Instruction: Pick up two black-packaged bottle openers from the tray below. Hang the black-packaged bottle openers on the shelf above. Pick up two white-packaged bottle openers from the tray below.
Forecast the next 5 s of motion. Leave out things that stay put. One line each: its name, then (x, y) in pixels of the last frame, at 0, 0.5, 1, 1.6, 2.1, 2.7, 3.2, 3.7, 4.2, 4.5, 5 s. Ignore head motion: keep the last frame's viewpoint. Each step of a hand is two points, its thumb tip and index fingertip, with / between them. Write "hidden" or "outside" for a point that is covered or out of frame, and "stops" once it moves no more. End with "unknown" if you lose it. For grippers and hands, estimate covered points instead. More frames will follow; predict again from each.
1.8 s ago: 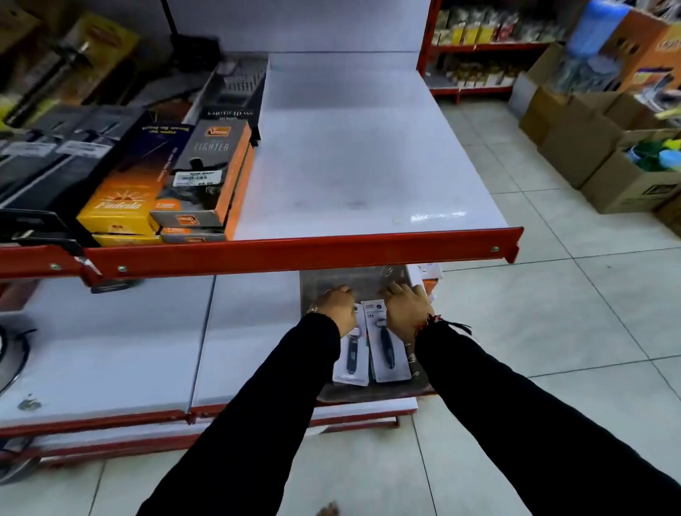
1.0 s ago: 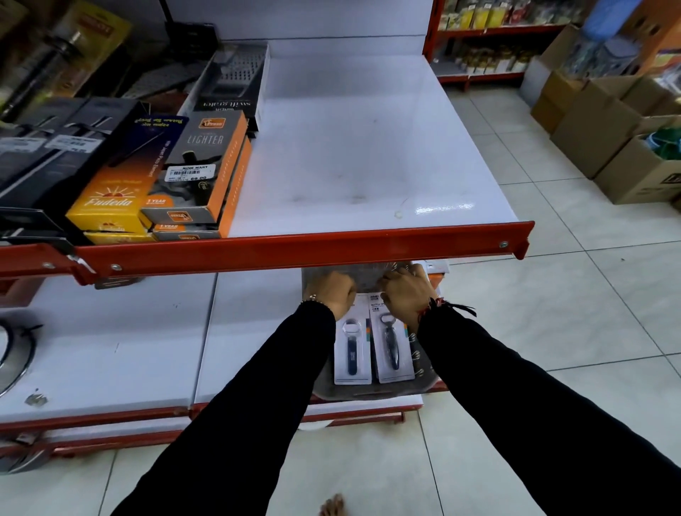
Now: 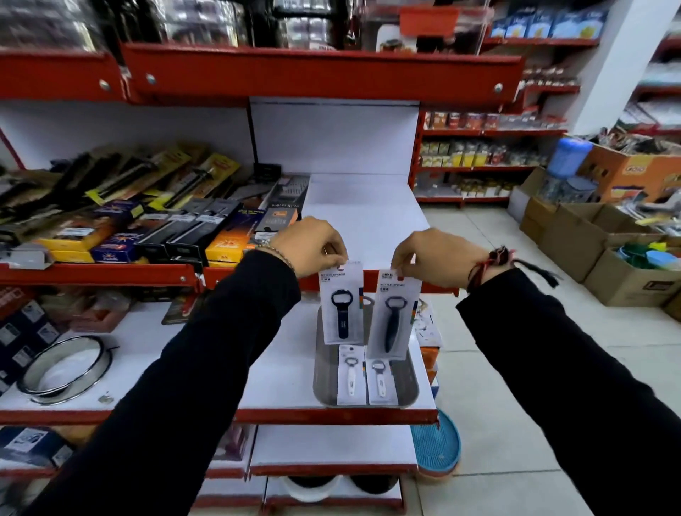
carded black flat-handled bottle opener: (342, 304) (314, 208) (317, 242) (320, 254) stops
carded black oval-handled bottle opener: (393, 316) (375, 201) (351, 239) (351, 253) stops
carded white-handled bottle opener: (352, 375) (352, 375) (352, 375) (352, 375) (352, 375) (352, 375) (352, 375) (351, 367) (353, 367) (355, 372) (382, 288)
carded white-handled bottle opener: (381, 380) (381, 380) (381, 380) (381, 380) (381, 380) (381, 380) (381, 380) (381, 380) (385, 370) (391, 373) (443, 288)
left hand: (340, 259)/(341, 259) (314, 157)/(315, 160) (314, 203)/(317, 203) (327, 220)/(320, 235) (351, 268)/(351, 269) (351, 352)/(349, 349) (348, 356)/(350, 345) (347, 332)/(354, 336) (347, 331)/(352, 332) (349, 345)/(359, 344) (372, 246)/(381, 243)
right hand: (401, 267)/(392, 273) (381, 149)/(378, 156) (354, 203)/(350, 208) (352, 225)/(353, 214) (388, 284)/(379, 288) (386, 354)/(382, 349) (381, 352)/(377, 347) (379, 353)/(373, 346) (389, 337)/(382, 339) (398, 339)/(389, 342) (442, 240)/(435, 239)

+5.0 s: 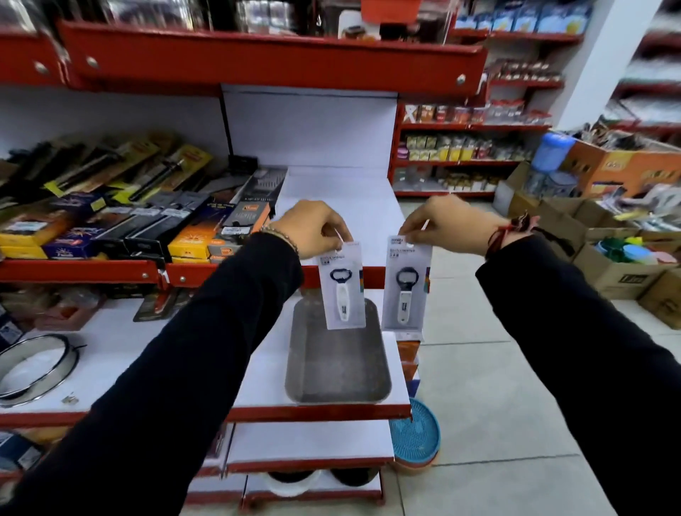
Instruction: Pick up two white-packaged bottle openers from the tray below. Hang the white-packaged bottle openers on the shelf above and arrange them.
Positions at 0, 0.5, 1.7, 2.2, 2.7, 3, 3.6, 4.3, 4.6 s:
carded white-handled bottle opener: (342, 286) (355, 226) (360, 249) stops
carded white-handled bottle opener: (406, 285) (402, 219) (376, 249) stops
left hand: (336, 242)/(346, 239) (350, 186)/(356, 183) (354, 213)/(358, 214) (298, 240)/(300, 223) (277, 263)/(285, 247) (276, 264)/(284, 245) (296, 263)/(288, 245) (299, 257)/(291, 240) (345, 249)/(337, 230)
right hand: (408, 236)/(401, 235) (408, 179)/(404, 182) (379, 213)/(381, 209) (330, 243)/(322, 234) (389, 222)/(397, 224) (328, 247)/(325, 257) (317, 263)/(310, 248) (320, 253)/(318, 238) (379, 233)/(375, 230)

